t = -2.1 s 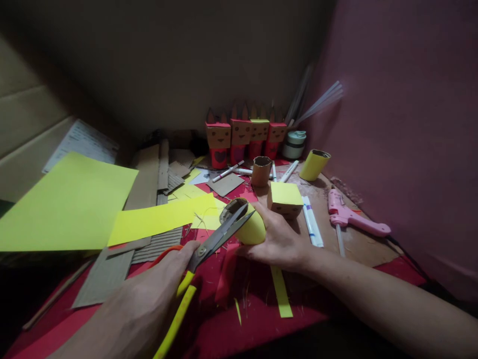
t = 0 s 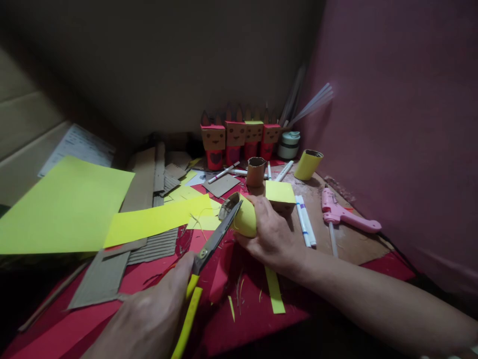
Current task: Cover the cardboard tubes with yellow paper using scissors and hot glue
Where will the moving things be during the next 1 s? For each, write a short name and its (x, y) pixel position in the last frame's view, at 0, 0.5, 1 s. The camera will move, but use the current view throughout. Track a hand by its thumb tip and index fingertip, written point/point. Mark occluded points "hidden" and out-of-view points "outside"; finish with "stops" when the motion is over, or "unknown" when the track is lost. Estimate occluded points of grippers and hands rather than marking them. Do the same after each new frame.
red and yellow handled scissors: (197, 266) (180, 262) (157, 255)
yellow paper-covered cardboard tube: (240, 215) (239, 218) (241, 229)
right hand: (239, 231)/(243, 198) (230, 252)/(229, 216) (242, 269)/(230, 229)

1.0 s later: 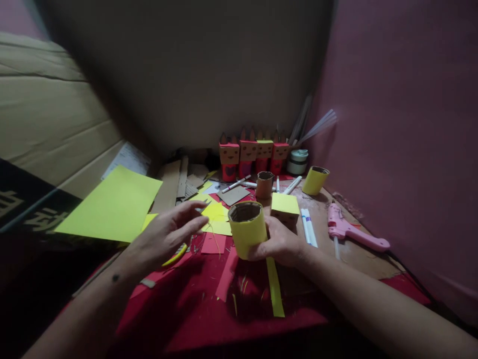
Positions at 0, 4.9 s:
red and yellow handled scissors: (179, 246) (200, 203)
yellow paper-covered cardboard tube: (248, 230) (318, 171)
left hand: (206, 221)/(205, 210) (197, 210)/(194, 202)
right hand: (246, 264)/(238, 231) (313, 165)/(327, 149)

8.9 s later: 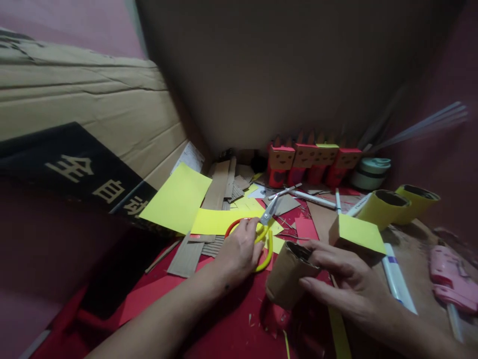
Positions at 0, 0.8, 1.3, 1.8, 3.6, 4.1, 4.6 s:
bare brown cardboard tube: (290, 276) (298, 266) (303, 268) (310, 274) (311, 275) (313, 278) (337, 242)
large yellow paper sheet: (178, 199) (179, 194) (170, 190) (200, 211) hidden hidden (274, 208)
left hand: (260, 244)/(263, 228) (185, 223)/(175, 213) (187, 222)/(173, 198) (212, 247)/(196, 218) unknown
right hand: (298, 277)/(304, 286) (305, 267)/(297, 264) (304, 267)/(294, 265) (307, 270)/(298, 268) (299, 283)/(302, 275) (301, 283)/(304, 276) (334, 243)/(310, 244)

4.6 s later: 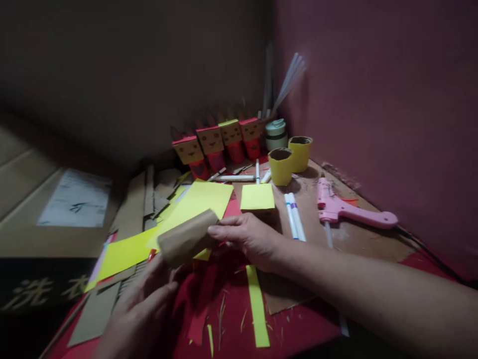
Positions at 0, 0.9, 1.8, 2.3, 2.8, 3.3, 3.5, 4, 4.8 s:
bare brown cardboard tube: (188, 237) (191, 238) (188, 254) (189, 254) (192, 239) (186, 244) (188, 247) (200, 277) (182, 237)
large yellow paper sheet: (196, 207) (179, 230) (165, 224) (171, 230) (185, 239) (186, 240) (184, 235) (168, 242) (153, 234)
left hand: (179, 277)/(173, 242) (166, 279)/(158, 243) (169, 262)/(177, 258) (174, 260)/(180, 250) (179, 259)/(185, 270) (181, 258)/(196, 253) (182, 260)/(195, 251) (159, 260)/(174, 248) (163, 250)/(176, 243)
right hand: (204, 234)/(204, 239) (207, 228)/(201, 230) (201, 257)/(191, 243) (196, 272)/(187, 256) (201, 247)/(199, 245) (200, 250)/(195, 248) (203, 242)/(202, 246) (201, 245)/(206, 252) (208, 226)/(207, 219)

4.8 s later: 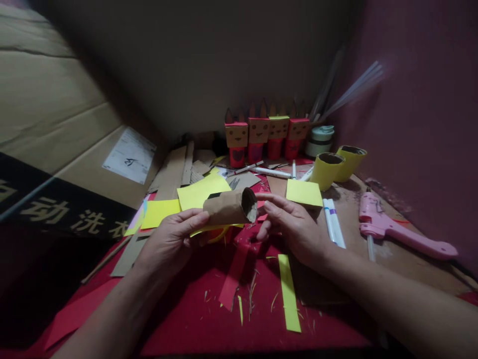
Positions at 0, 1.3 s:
bare brown cardboard tube: (230, 207) (272, 209)
large yellow paper sheet: (205, 197) (206, 216)
left hand: (212, 213)/(218, 212) (189, 209)/(184, 195)
right hand: (261, 202)/(252, 198) (270, 214)/(276, 230)

